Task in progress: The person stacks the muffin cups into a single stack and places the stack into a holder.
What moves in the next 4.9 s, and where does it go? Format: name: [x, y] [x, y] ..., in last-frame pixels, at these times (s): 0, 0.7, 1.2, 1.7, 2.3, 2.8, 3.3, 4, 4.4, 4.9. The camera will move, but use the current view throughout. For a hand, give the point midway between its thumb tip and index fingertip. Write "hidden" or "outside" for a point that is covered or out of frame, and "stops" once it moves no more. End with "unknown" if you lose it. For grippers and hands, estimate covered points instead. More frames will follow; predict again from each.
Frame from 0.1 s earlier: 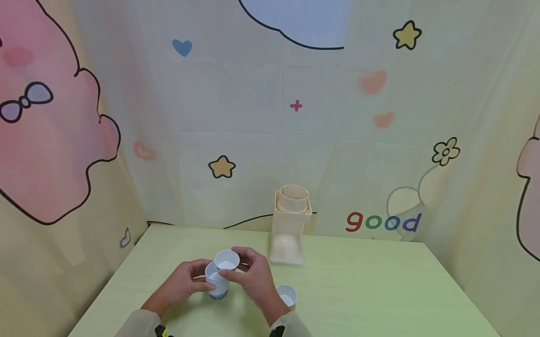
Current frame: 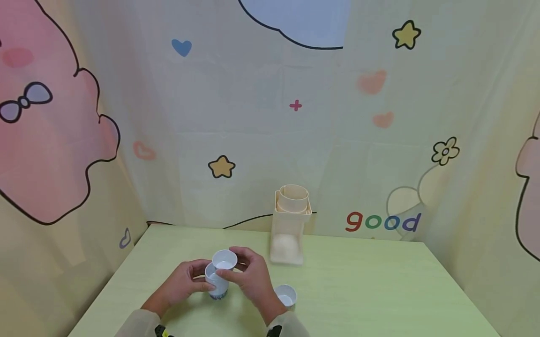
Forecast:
white muffin cup: [224, 262] [217, 264] [216, 270] [217, 270] [217, 271] hidden hidden hidden hidden hidden
right hand: [229, 253] [222, 255] [222, 260] [223, 261] [228, 264] [243, 262] [266, 262] [284, 278] [287, 286] [285, 288]

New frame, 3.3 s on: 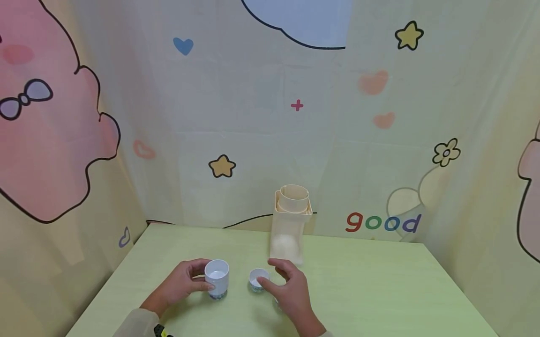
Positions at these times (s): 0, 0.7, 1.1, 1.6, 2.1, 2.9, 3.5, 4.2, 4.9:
white muffin cup: [286, 298] [286, 298] [286, 298] [285, 298] [286, 297] [288, 289] [279, 282] [258, 269] [239, 261]
right hand: [266, 262] [284, 278] [287, 286] [285, 288] [286, 287] [287, 277] [278, 270] [260, 260] [242, 252]

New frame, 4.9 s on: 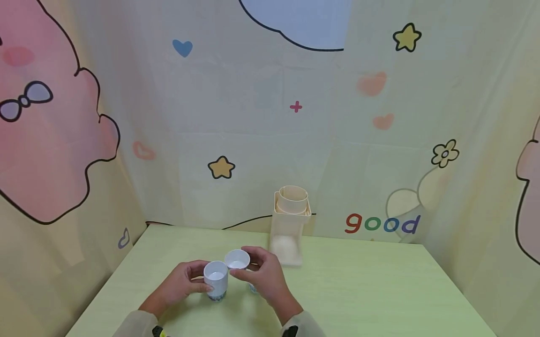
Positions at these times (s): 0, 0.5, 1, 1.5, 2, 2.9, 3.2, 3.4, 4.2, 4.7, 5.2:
white muffin cup: [237, 262] [224, 261] [217, 262] [216, 268] [216, 271] hidden hidden hidden hidden hidden hidden
white muffin cup: [253, 288] [253, 288] [253, 288] [253, 288] [253, 288] [253, 288] [253, 288] [253, 288] [258, 278] [251, 271] [238, 259]
right hand: [241, 253] [228, 252] [222, 252] [221, 258] [222, 262] [244, 260] [258, 265] [260, 269] [260, 270] [254, 261] [244, 250]

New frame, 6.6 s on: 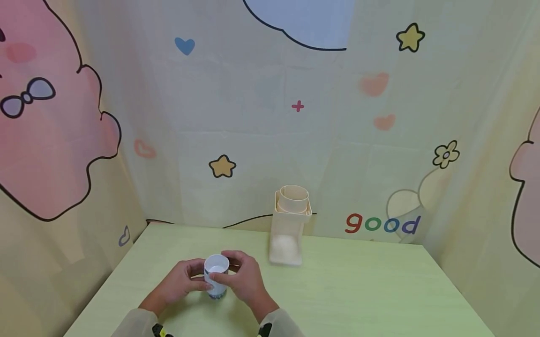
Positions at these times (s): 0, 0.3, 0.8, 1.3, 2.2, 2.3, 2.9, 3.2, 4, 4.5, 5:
stack of white muffin cups: [216, 284] [216, 284] [215, 279] [215, 279] [216, 280] [215, 280] [216, 280] [217, 280] [231, 271] [238, 254] [245, 235]
left hand: [222, 268] [222, 268] [220, 260] [222, 261] [222, 262] [222, 263] [219, 264] [220, 265] [234, 254] [240, 238] [246, 221]
right hand: [222, 256] [222, 259] [223, 258] [224, 259] [224, 260] [224, 260] [226, 263] [228, 265] [241, 256] [248, 240] [254, 223]

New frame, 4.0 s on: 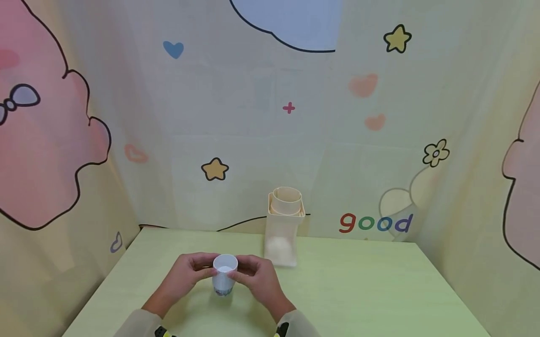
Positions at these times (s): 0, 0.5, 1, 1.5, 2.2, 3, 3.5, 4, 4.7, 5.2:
stack of white muffin cups: [224, 274] [231, 257] [238, 238] [247, 223] [261, 198] [283, 181] [288, 183] [289, 187] [288, 191] [287, 193]
left hand: [228, 257] [233, 241] [239, 223] [247, 208] [260, 186] [282, 170] [287, 173] [288, 179] [285, 185] [286, 188]
right hand: [235, 259] [241, 243] [247, 226] [256, 210] [269, 188] [291, 172] [296, 174] [296, 180] [294, 185] [294, 190]

